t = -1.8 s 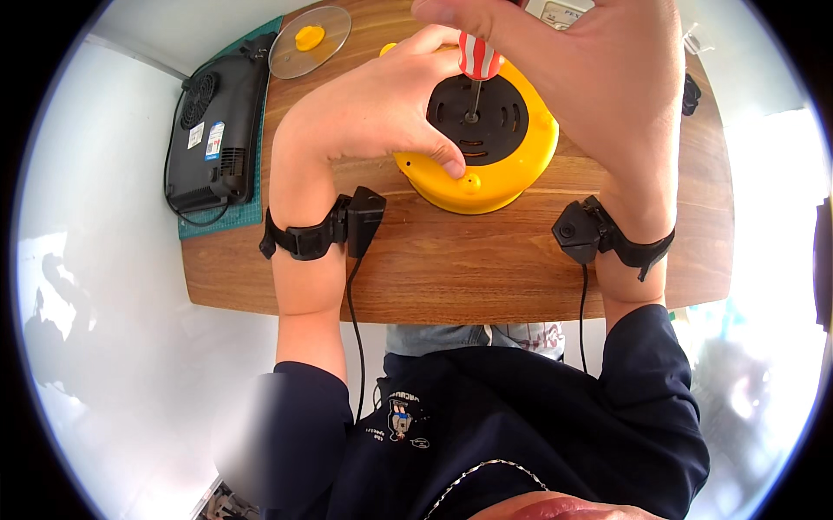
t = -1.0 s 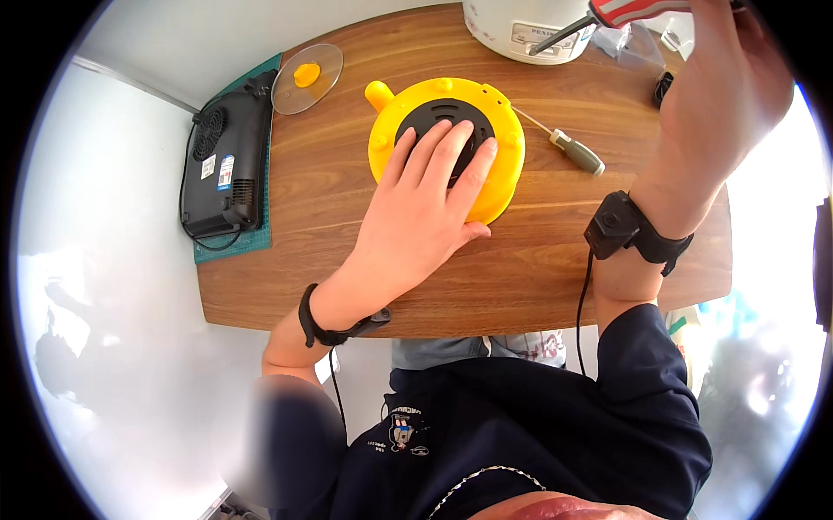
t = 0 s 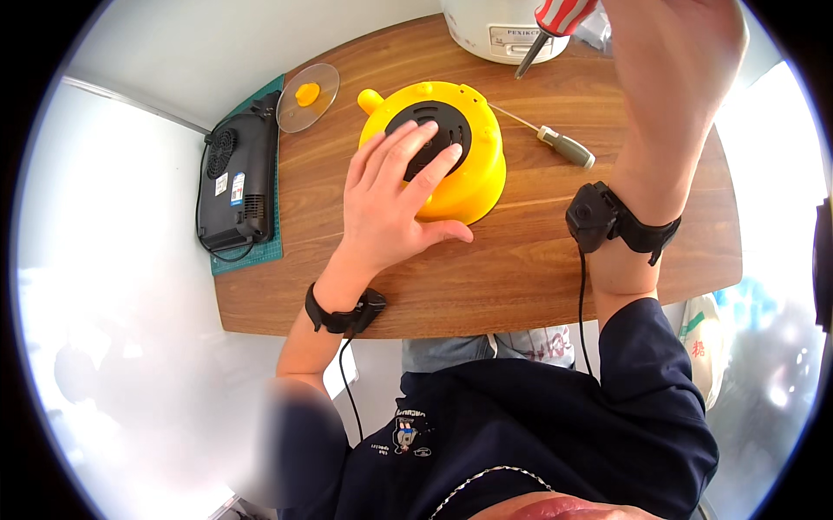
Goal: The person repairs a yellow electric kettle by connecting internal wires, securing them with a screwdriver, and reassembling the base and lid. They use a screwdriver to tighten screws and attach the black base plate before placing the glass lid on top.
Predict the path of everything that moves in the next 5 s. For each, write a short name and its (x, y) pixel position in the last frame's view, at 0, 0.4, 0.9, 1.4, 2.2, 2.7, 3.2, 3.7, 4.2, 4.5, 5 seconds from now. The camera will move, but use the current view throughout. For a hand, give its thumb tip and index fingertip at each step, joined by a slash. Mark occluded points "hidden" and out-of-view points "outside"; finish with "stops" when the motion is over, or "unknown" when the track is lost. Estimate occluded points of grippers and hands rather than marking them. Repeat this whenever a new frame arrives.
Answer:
yellow electric kettle pot: (433, 149) (433, 148) (432, 146) (431, 141) (363, 113) (397, 105) (403, 106) (398, 104) (397, 93) (393, 83) (398, 77)
red and white striped screwdriver: (557, 19) (534, 26) (524, 25) (526, 25) (479, 16) (466, 41) (467, 42) (461, 33) outside (533, 91) (455, 174)
left hand: (476, 223)/(460, 152) (468, 207)/(456, 149) (445, 207)/(426, 139) (446, 192)/(435, 137) (301, 134)/(335, 106) (342, 127)/(384, 121) (346, 133)/(371, 140) (371, 145)/(364, 122) (422, 156)/(358, 100) (412, 145)/(356, 107) (400, 137)/(358, 106)

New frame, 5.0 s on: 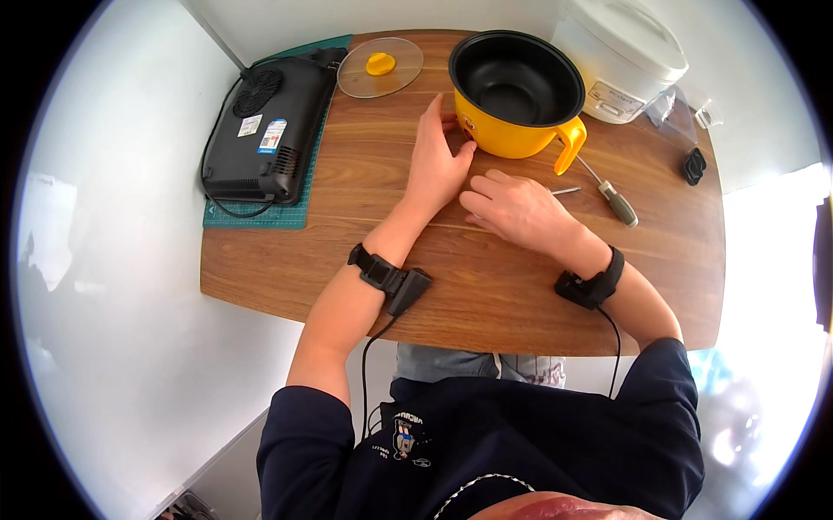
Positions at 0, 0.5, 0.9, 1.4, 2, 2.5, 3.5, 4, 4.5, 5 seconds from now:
red and white striped screwdriver: (518, 199) (508, 200) (513, 204) (521, 187) (521, 187) (533, 173) (550, 162) (553, 162) (557, 159) (564, 154)
round glass lid: (380, 68) (380, 68) (380, 68) (380, 68) (381, 67) (433, 143) (476, 178) stops
yellow lid knob: (380, 64) (380, 64) (380, 64) (380, 64) (384, 65) (439, 147) (488, 188) (420, 115) stops
left hand: (470, 144)/(439, 97) (454, 139)/(438, 99) (441, 126)/(423, 94) (415, 97)/(403, 64) (421, 92)/(404, 58) (456, 190)/(461, 144) (481, 190)/(492, 177) (407, 112)/(416, 97) (410, 112)/(422, 99) (410, 111)/(422, 100)
right hand: (474, 219)/(480, 205) (480, 221)/(473, 192) (478, 226)/(474, 196) (481, 204)/(484, 173) (480, 199)/(485, 172) (492, 178)/(501, 156) (511, 155)/(515, 139) (512, 150)/(523, 143) (520, 147)/(525, 136) (488, 186)/(485, 175)

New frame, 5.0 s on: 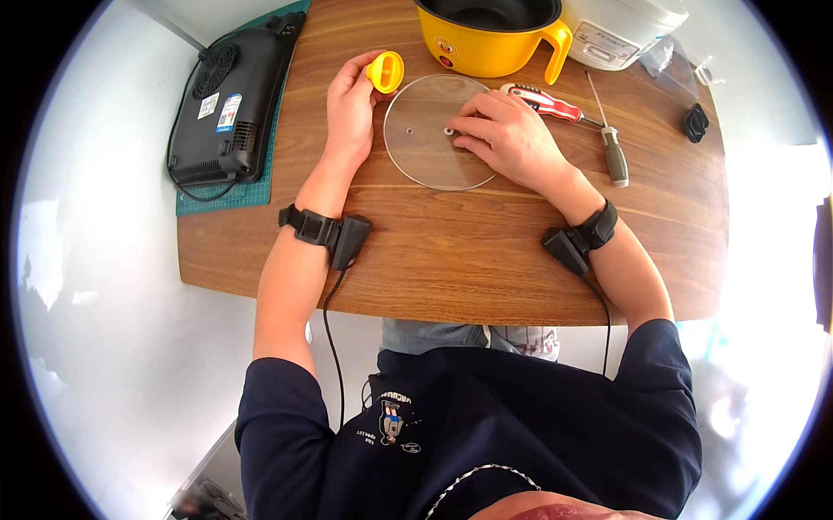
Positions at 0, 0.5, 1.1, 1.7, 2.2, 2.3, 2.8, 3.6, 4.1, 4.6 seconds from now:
yellow lid knob: (385, 71) (379, 71) (397, 80) (452, 112) (460, 113) (457, 116) (461, 123) stops
small metal screw: hidden hidden hidden hidden hidden hidden (471, 112) (459, 124) stops
left hand: (370, 66)/(384, 53) (366, 68)/(377, 55) (395, 86)/(405, 68) (438, 106)/(460, 96) (430, 99)/(459, 88) (438, 110)/(459, 93) (424, 109)/(464, 101) (420, 102)/(465, 101) stops
right hand: (461, 139)/(457, 128) (470, 133)/(468, 125) (470, 128)/(474, 123) (469, 123)/(477, 118) (473, 119)/(477, 113) (471, 121)/(478, 116) (478, 114)/(478, 107) (470, 125)/(468, 115) stops

